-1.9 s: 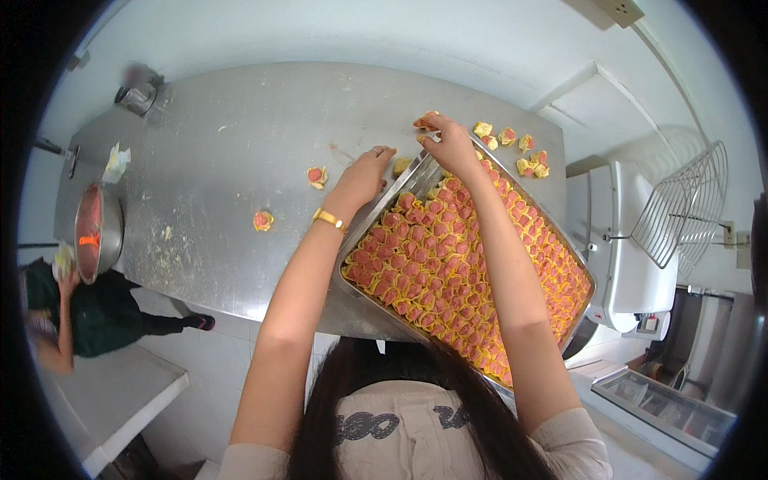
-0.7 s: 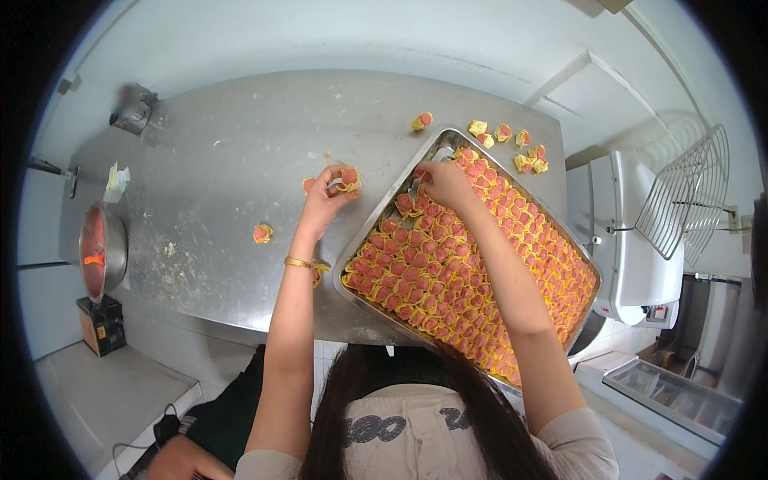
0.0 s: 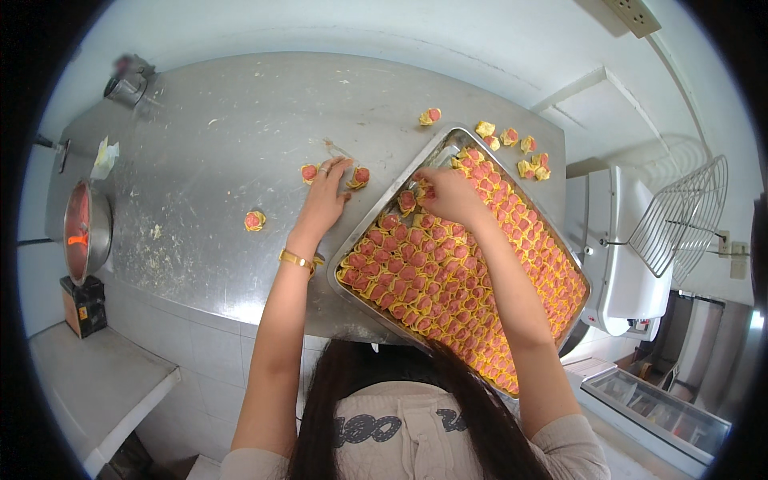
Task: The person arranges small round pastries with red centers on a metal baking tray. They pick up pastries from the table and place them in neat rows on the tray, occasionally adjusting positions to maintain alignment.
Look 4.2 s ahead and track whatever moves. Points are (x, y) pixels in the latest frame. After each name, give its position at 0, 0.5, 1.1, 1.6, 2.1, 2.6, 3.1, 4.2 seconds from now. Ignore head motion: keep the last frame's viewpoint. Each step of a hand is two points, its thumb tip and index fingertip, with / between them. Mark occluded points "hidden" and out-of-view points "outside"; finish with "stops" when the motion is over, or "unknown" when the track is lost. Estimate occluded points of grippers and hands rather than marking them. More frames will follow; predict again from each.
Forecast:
yellow pastry with mostly covered red center: (424, 192) (404, 203) (444, 187) (388, 148) (403, 147) stops
left hand: (346, 189)/(350, 160) (389, 194)/(408, 189) (399, 198)/(410, 185) (352, 200)/(359, 182) (356, 223)/(365, 210) (382, 211)/(386, 211) (382, 208)/(382, 212) (382, 203)/(384, 209)
right hand: (428, 199)/(417, 174) (410, 215)/(397, 188) (446, 198)/(438, 171) (391, 149)/(387, 136) (416, 210)/(414, 185) (420, 213)/(416, 202) (412, 223)/(415, 216) (412, 226)/(413, 220)

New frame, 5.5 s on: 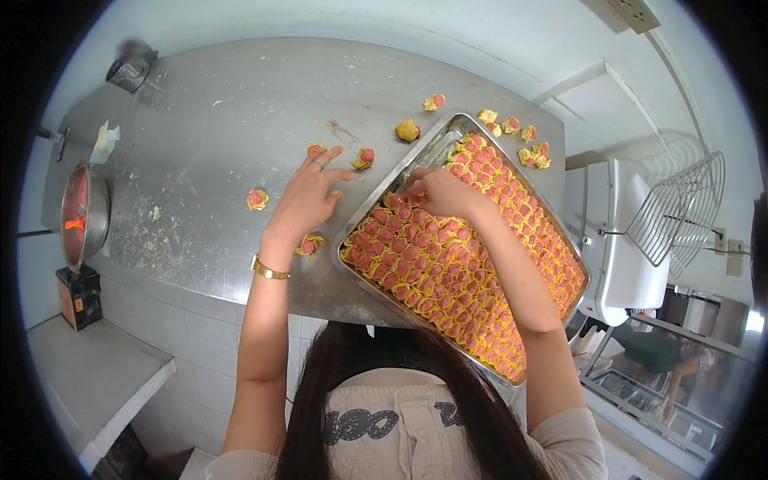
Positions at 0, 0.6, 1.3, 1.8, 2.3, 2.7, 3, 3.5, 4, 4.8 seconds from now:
metal baking tray of pastries: (462, 246) (462, 246) (462, 246) (462, 246) (462, 246) (462, 246) (462, 246) (462, 246) (475, 249) (469, 272)
yellow pastry with red center: (364, 157) (364, 157) (443, 153) (417, 173) (414, 177) (400, 186) (397, 188) (396, 188) hidden hidden
left hand: (335, 194)/(346, 176) (341, 180)/(342, 157) (394, 181)/(395, 179) (394, 196)/(398, 193) (401, 188)/(407, 188) (347, 182)/(355, 170) (312, 195)/(322, 184) (313, 196)/(320, 185) (389, 161)/(386, 159) (365, 230)/(352, 235)
right hand: (421, 203)/(403, 194) (395, 169)/(387, 157) (436, 169)/(432, 144) (418, 178)/(412, 166) (414, 183)/(405, 173) (414, 187)/(397, 181) (411, 188)/(392, 183) (409, 186)/(395, 180) (550, 326)/(554, 322) (513, 359)/(519, 361)

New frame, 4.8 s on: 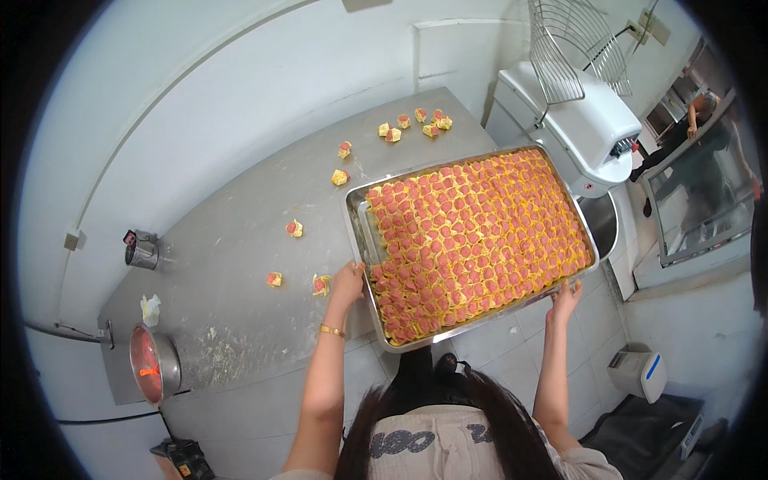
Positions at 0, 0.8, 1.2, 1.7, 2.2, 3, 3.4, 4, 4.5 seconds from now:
metal baking tray of pastries: (470, 242) (469, 222) (470, 218) (468, 211) stops
yellow pastry with red center: (431, 130) (431, 130) (431, 130) (431, 130) (427, 116) (423, 98) (436, 222) (418, 276) (432, 276)
left hand: (362, 261)/(359, 273) (418, 304)/(427, 313) (390, 280)/(396, 292) (347, 229)/(340, 230) (420, 117)/(425, 105) (423, 106)/(424, 103) (438, 233)/(434, 216) (415, 288)/(415, 275) (427, 283)/(427, 270)
right hand: (564, 279)/(574, 279) (559, 215)/(554, 214) (552, 230)/(548, 230) (557, 236)/(569, 235) (561, 269)/(576, 249) (550, 247)/(560, 229) (444, 248)/(441, 209) (432, 292)/(430, 274) (439, 289)/(445, 273)

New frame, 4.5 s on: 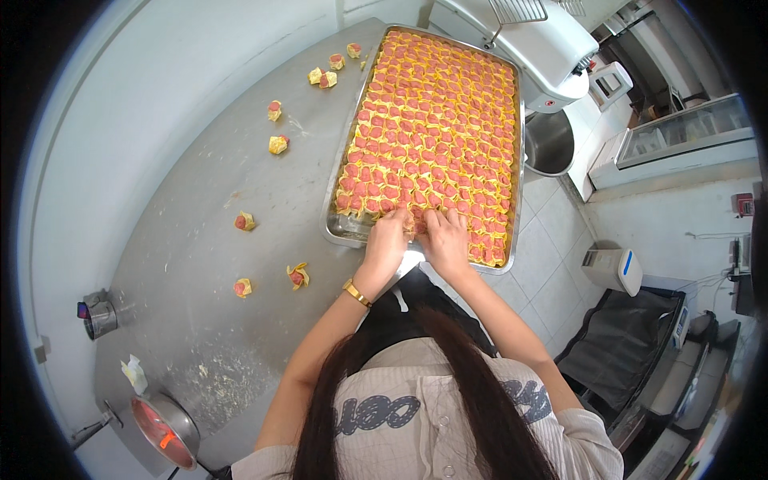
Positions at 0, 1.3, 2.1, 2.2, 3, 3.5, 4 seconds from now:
yellow pastry with red center: hidden (368, 50) (361, 32) (353, 20) (351, 250) (332, 302) (351, 288)
left hand: (408, 233)/(405, 219) (346, 279)/(337, 280) (333, 276)/(326, 274) (325, 267)/(316, 263) (344, 236)/(342, 222) (331, 295)/(328, 286) (347, 294)/(344, 292)
right hand: (422, 236)/(426, 218) (380, 63)/(378, 56) (368, 46)/(365, 39) (359, 39)/(355, 26) (364, 235)/(350, 199) (345, 283)/(347, 272) (371, 273)/(369, 267)

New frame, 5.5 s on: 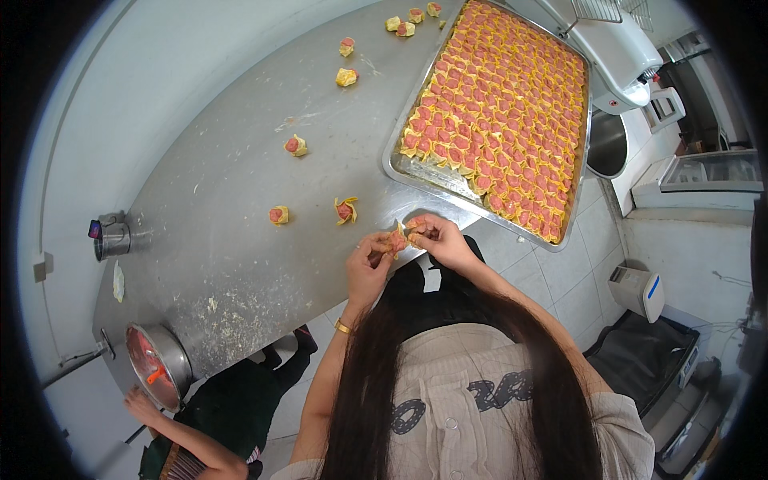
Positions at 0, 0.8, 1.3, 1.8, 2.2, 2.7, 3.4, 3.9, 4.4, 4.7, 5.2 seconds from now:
left hand: (393, 250)/(389, 248) (388, 254)/(383, 250) (386, 253)/(381, 250) (383, 249)/(376, 245) (384, 250)/(378, 233) (388, 250)/(379, 240) (394, 247)/(383, 240) (393, 249)/(387, 237) stops

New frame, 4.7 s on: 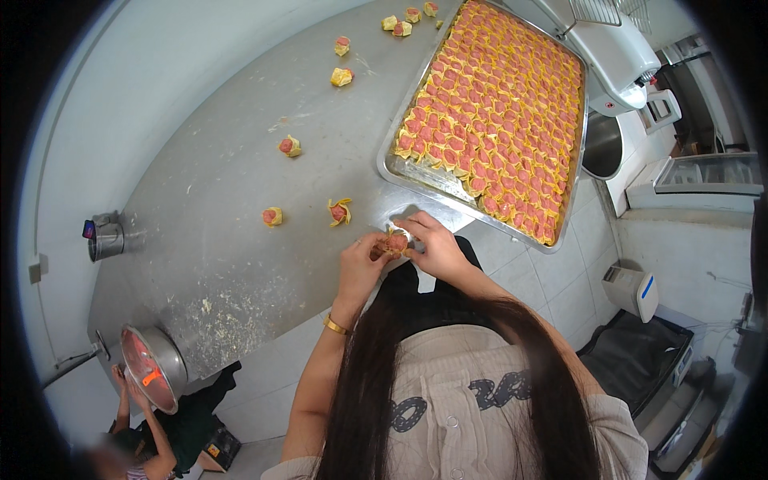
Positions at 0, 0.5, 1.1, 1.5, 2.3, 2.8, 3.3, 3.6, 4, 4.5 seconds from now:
yellow pastry with red center: (397, 241) (401, 239) (399, 242) (445, 212) (455, 187) (457, 193) (460, 201) stops
left hand: (392, 253)/(385, 239) (393, 257)/(384, 236) (389, 256)/(386, 241) (389, 241)/(389, 224) (447, 200)/(443, 187) (446, 196)/(450, 187) (451, 198)/(457, 191) (450, 198)/(454, 189) (448, 197)/(452, 188) (450, 199)/(455, 195)
right hand: (403, 248)/(396, 228) (408, 251)/(406, 228) (405, 251)/(399, 231) (445, 223)/(441, 207) (469, 201)/(462, 195) (474, 200)/(462, 184) (485, 197)/(483, 177) (480, 196)/(481, 175) (483, 191)/(483, 168) (494, 192)/(506, 162)

